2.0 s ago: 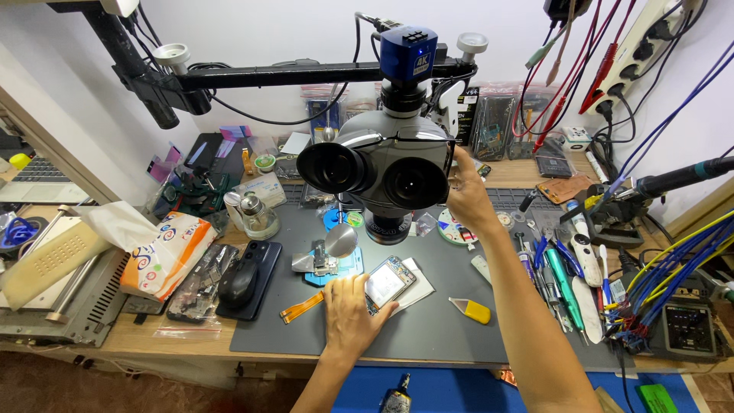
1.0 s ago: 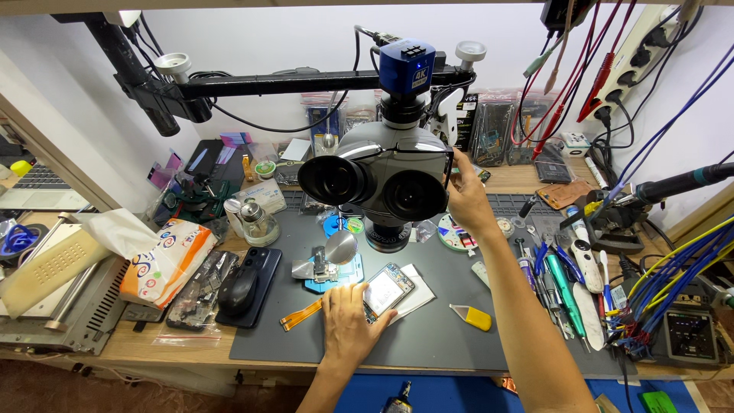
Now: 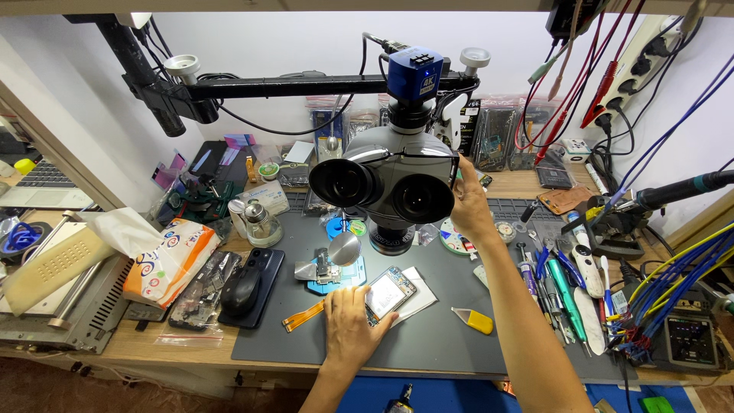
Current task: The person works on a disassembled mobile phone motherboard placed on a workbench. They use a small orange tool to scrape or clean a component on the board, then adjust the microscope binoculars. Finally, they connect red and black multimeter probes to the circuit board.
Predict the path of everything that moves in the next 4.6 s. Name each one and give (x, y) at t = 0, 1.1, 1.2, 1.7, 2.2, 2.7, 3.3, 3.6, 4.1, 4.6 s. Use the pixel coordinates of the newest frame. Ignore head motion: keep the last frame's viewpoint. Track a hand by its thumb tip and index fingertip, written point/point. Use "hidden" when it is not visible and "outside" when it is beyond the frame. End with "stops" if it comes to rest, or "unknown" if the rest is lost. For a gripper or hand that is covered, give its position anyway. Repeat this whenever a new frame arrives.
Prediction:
right hand: (438, 188)/(446, 152) (430, 190)/(440, 151) (431, 191)/(442, 151) (434, 180)/(445, 153) (445, 163)/(444, 186) (447, 171)/(459, 184) (445, 168)/(460, 182) (443, 168)/(454, 184) (444, 165)/(450, 185) (444, 169)/(437, 177)

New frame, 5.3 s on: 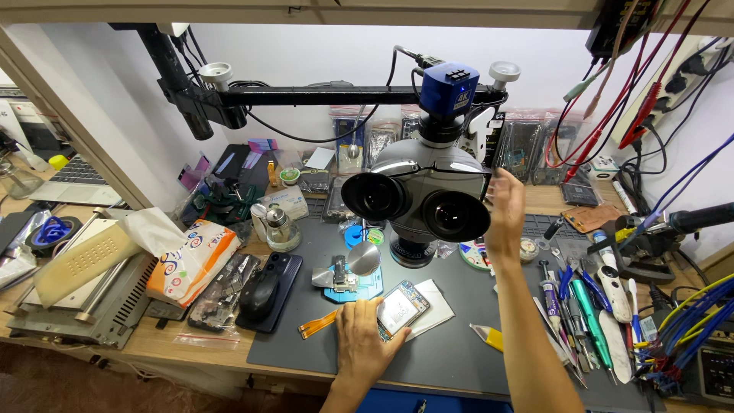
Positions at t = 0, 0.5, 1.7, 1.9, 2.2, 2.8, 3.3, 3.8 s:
right hand: (502, 180)/(495, 170) (406, 280)/(456, 245) (398, 257)/(425, 218) (417, 251)/(444, 211) (404, 269)/(433, 231) (397, 267)/(436, 233) stops

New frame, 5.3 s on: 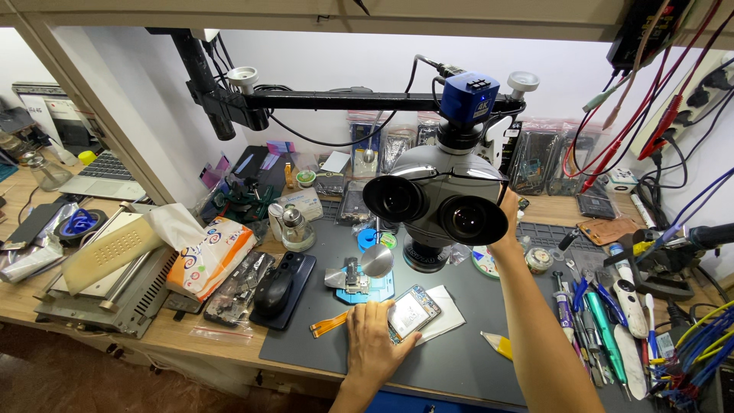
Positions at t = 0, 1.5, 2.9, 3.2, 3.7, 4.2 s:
right hand: (471, 194)/(477, 209) (473, 190)/(488, 210) (495, 219)/(491, 241) (491, 228)/(487, 243) (484, 245)/(495, 224) (483, 246)/(498, 223)

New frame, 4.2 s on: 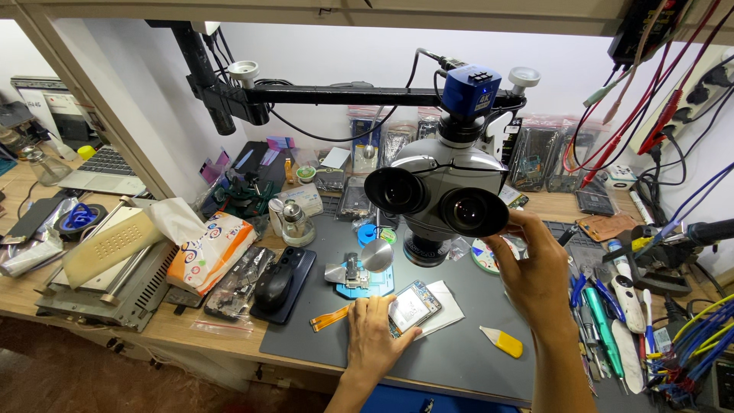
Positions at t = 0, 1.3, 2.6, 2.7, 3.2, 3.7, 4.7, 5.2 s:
right hand: (485, 238)/(500, 215) (487, 237)/(498, 216) (473, 186)/(477, 176) (470, 184)/(481, 177) (475, 178)/(481, 188) (475, 187)/(486, 197) (477, 191)/(482, 186) (478, 191)/(480, 192)

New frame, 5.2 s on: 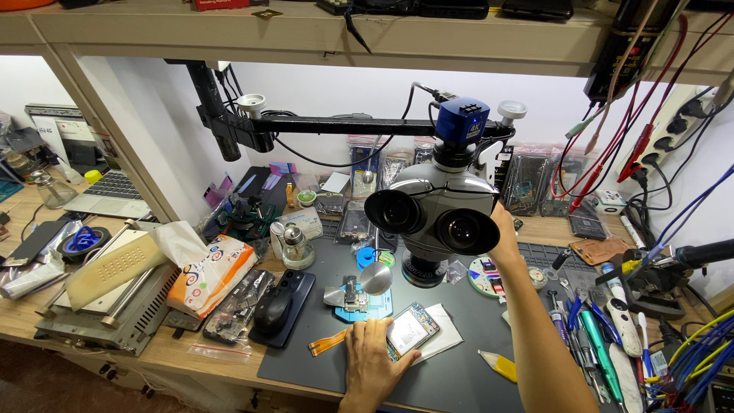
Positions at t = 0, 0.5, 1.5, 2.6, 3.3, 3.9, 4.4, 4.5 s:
right hand: (471, 215)/(474, 216) (473, 216)/(473, 220) (466, 218)/(470, 209) (478, 209)/(497, 194) (439, 336)/(438, 323) (436, 335)/(438, 324) (438, 332)/(438, 315) (437, 331)/(437, 314)

